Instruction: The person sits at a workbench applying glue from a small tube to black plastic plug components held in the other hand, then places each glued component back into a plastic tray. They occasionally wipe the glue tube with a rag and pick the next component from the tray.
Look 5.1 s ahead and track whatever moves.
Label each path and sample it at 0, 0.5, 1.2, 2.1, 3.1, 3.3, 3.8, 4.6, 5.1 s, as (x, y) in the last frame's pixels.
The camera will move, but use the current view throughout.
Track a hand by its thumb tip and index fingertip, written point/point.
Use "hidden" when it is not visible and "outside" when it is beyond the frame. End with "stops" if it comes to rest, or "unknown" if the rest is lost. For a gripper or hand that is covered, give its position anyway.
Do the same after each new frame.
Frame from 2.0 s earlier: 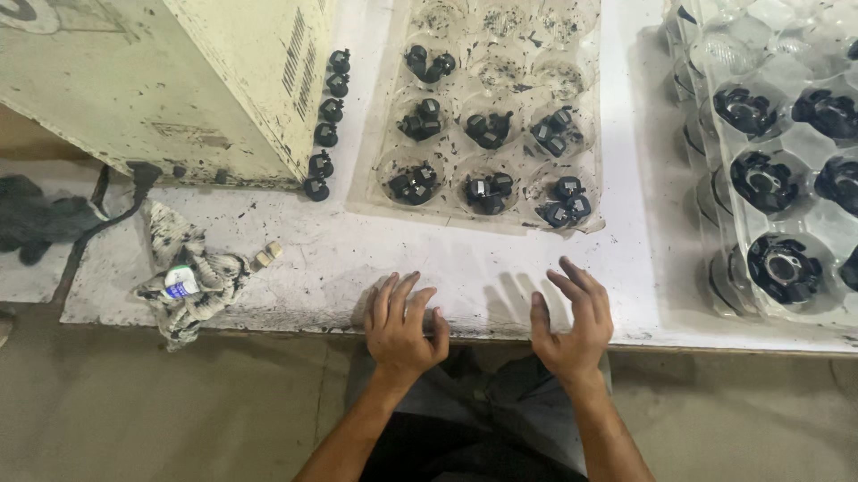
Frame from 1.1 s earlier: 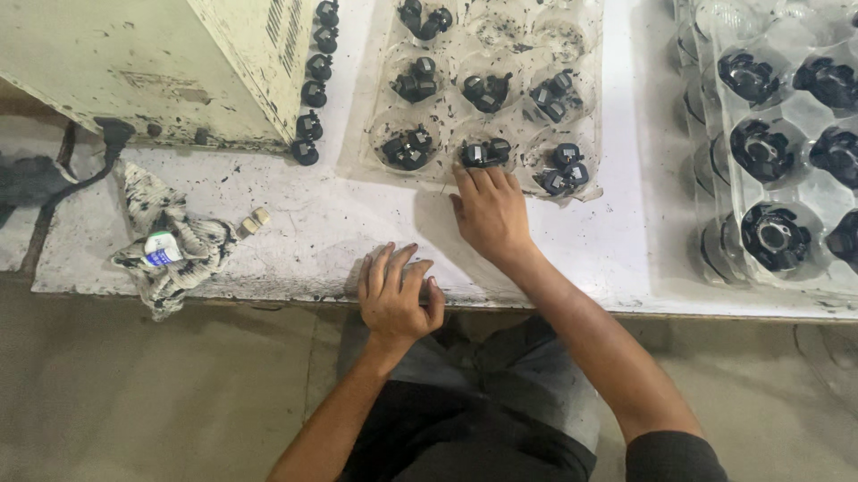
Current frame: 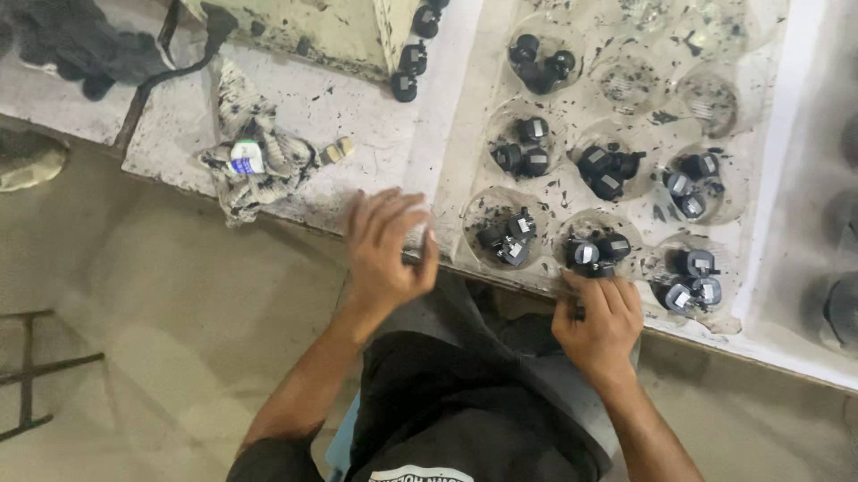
small glue tube: (243, 158) (252, 159) (267, 177) (491, 311) (451, 288) (439, 278) (424, 293) (447, 306) (438, 329)
stained white rag: (261, 158) (261, 158) (261, 158) (261, 158) (392, 213) (400, 232) (399, 245) (421, 275) (426, 282)
left hand: (434, 228)/(425, 211) (257, 173)/(254, 134) (284, 179)/(235, 137) (425, 263)/(433, 239) (375, 240)/(365, 238) (400, 266)/(394, 261) (395, 279)/(392, 257) (403, 294)/(401, 274) (410, 300)/(410, 278)
right hand: (568, 295)/(567, 277) (553, 310)/(561, 306) (556, 333)/(567, 330) (500, 319)/(502, 300) (449, 301)/(458, 281) (438, 288)/(443, 268) (419, 301)/(424, 286) (430, 324)/(433, 305) (426, 353)/(429, 329)

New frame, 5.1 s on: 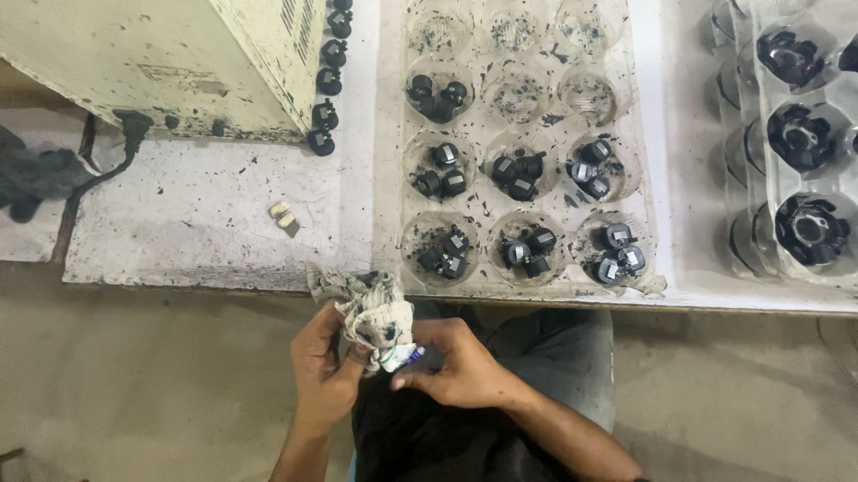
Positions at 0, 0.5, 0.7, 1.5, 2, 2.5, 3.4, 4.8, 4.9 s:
small glue tube: (399, 356) (401, 358) (405, 356) (414, 363) (418, 360) (423, 358) (418, 366) (437, 351) (434, 351)
stained white rag: (370, 315) (377, 318) (375, 318) (401, 325) (407, 328) (414, 329) (416, 337) (450, 317) (445, 317)
left hand: (369, 335)/(365, 315) (373, 343)/(364, 328) (371, 346)/(364, 332) (387, 339)/(389, 310) (394, 340)/(393, 317) (402, 344)/(389, 332) (400, 342)/(398, 327) (423, 333)/(409, 319) (421, 333)/(404, 321)
right hand: (397, 382)/(394, 358) (398, 365)/(390, 351) (411, 364)/(401, 354) (418, 375)/(431, 378) (425, 358)/(427, 362) (419, 367)/(413, 356) (429, 361)/(417, 370) (431, 365)/(425, 353) (442, 356)/(432, 361)

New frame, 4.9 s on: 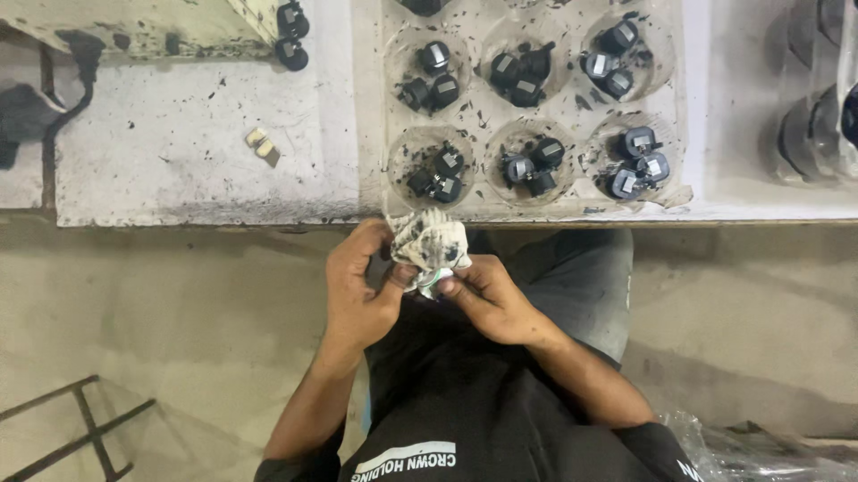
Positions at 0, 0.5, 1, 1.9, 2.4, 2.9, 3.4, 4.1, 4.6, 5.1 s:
small glue tube: (433, 280) (426, 286) (430, 301) (428, 302) (426, 304) (444, 280) (446, 264) (449, 280) (461, 278) (444, 297)
left hand: (414, 262)/(395, 250) (393, 270)/(382, 250) (397, 273)/(388, 249) (386, 271)/(383, 230) (387, 274)/(375, 229) (394, 268)/(376, 227) (411, 265)/(396, 236) (409, 266)/(391, 230) (418, 264)/(401, 229) (405, 274)/(405, 249)
right hand: (441, 284)/(432, 290) (446, 300)/(421, 264) (451, 309)/(464, 305) (445, 326)/(440, 297) (436, 326)/(452, 302) (431, 293)/(450, 293) (441, 273)/(443, 260) (451, 279)/(465, 283) (471, 278)/(479, 278) (466, 309)/(461, 316)

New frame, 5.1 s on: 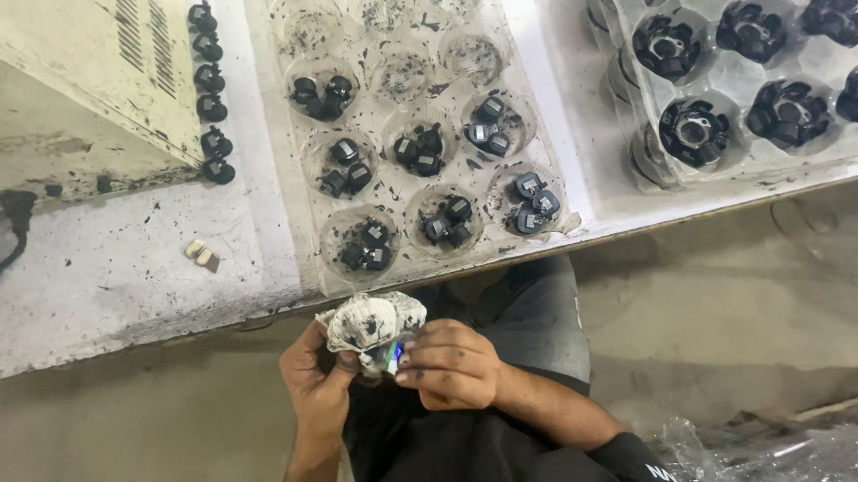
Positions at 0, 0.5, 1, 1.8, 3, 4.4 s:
small glue tube: (390, 357) (441, 315) (496, 276) (513, 269) (524, 217) (516, 178)
stained white rag: (369, 324) (263, 324) (59, 269) (74, 295) stops
black plastic plug component: (353, 256) (353, 256) (353, 256) (348, 254) (387, 290) (381, 275)
left hand: (355, 344)/(353, 320) (247, 346)/(230, 336) (149, 273)/(130, 270) (348, 265)/(352, 245) (406, 305)/(381, 275) (399, 288)/(379, 256)
right hand: (415, 364)/(408, 372) (445, 320)/(461, 310) (502, 284)/(521, 270) (524, 274)/(539, 261) (526, 220)/(542, 208) (517, 179)/(531, 173)

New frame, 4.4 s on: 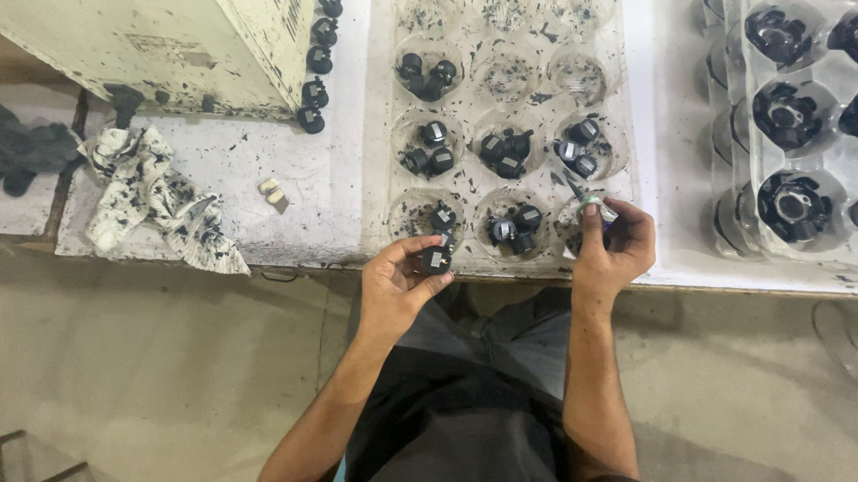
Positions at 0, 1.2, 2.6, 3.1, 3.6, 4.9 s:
small glue tube: (591, 204) (561, 233) (553, 236) (553, 236) (552, 236) (547, 243)
right hand: (593, 205)/(608, 203) (553, 236)/(569, 238) (548, 237)/(561, 241) (547, 238)/(561, 241) (545, 239)/(560, 242) (541, 242)/(553, 248)

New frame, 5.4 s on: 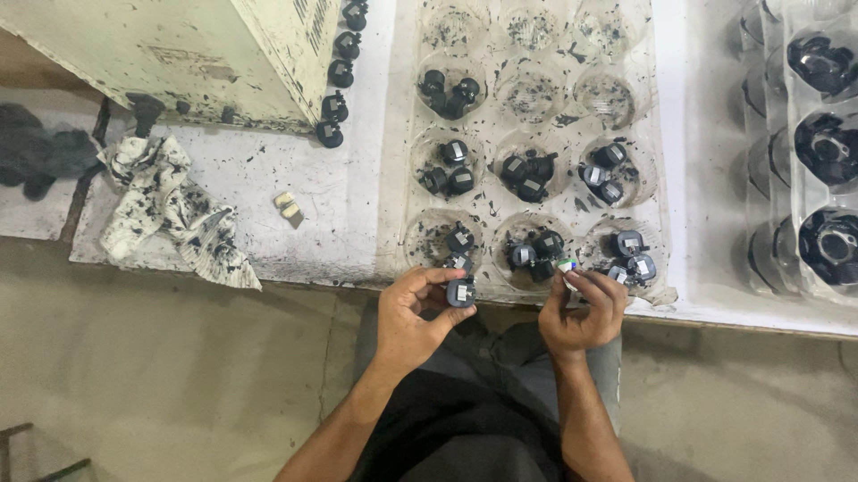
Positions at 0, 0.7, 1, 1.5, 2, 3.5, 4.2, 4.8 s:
small glue tube: (567, 268) (564, 268) (564, 268) (565, 268) (564, 267) (566, 269) (568, 309) (407, 288)
black plastic plug component: (460, 292) (460, 291) (459, 291) (460, 290) (460, 290) (457, 292) (420, 239) (435, 240)
left hand: (473, 308)/(462, 275) (471, 306)/(461, 275) (471, 305)/(460, 272) (472, 304)/(461, 272) (472, 304)/(461, 272) (469, 308)/(461, 273) (427, 256)/(423, 223) (412, 302)/(404, 281)
right hand: (560, 270)/(572, 277) (558, 271)/(570, 277) (558, 272)/(568, 278) (558, 272)/(568, 279) (558, 273)/(568, 278) (560, 271)/(572, 280) (566, 313)/(591, 318) (418, 294)/(430, 281)

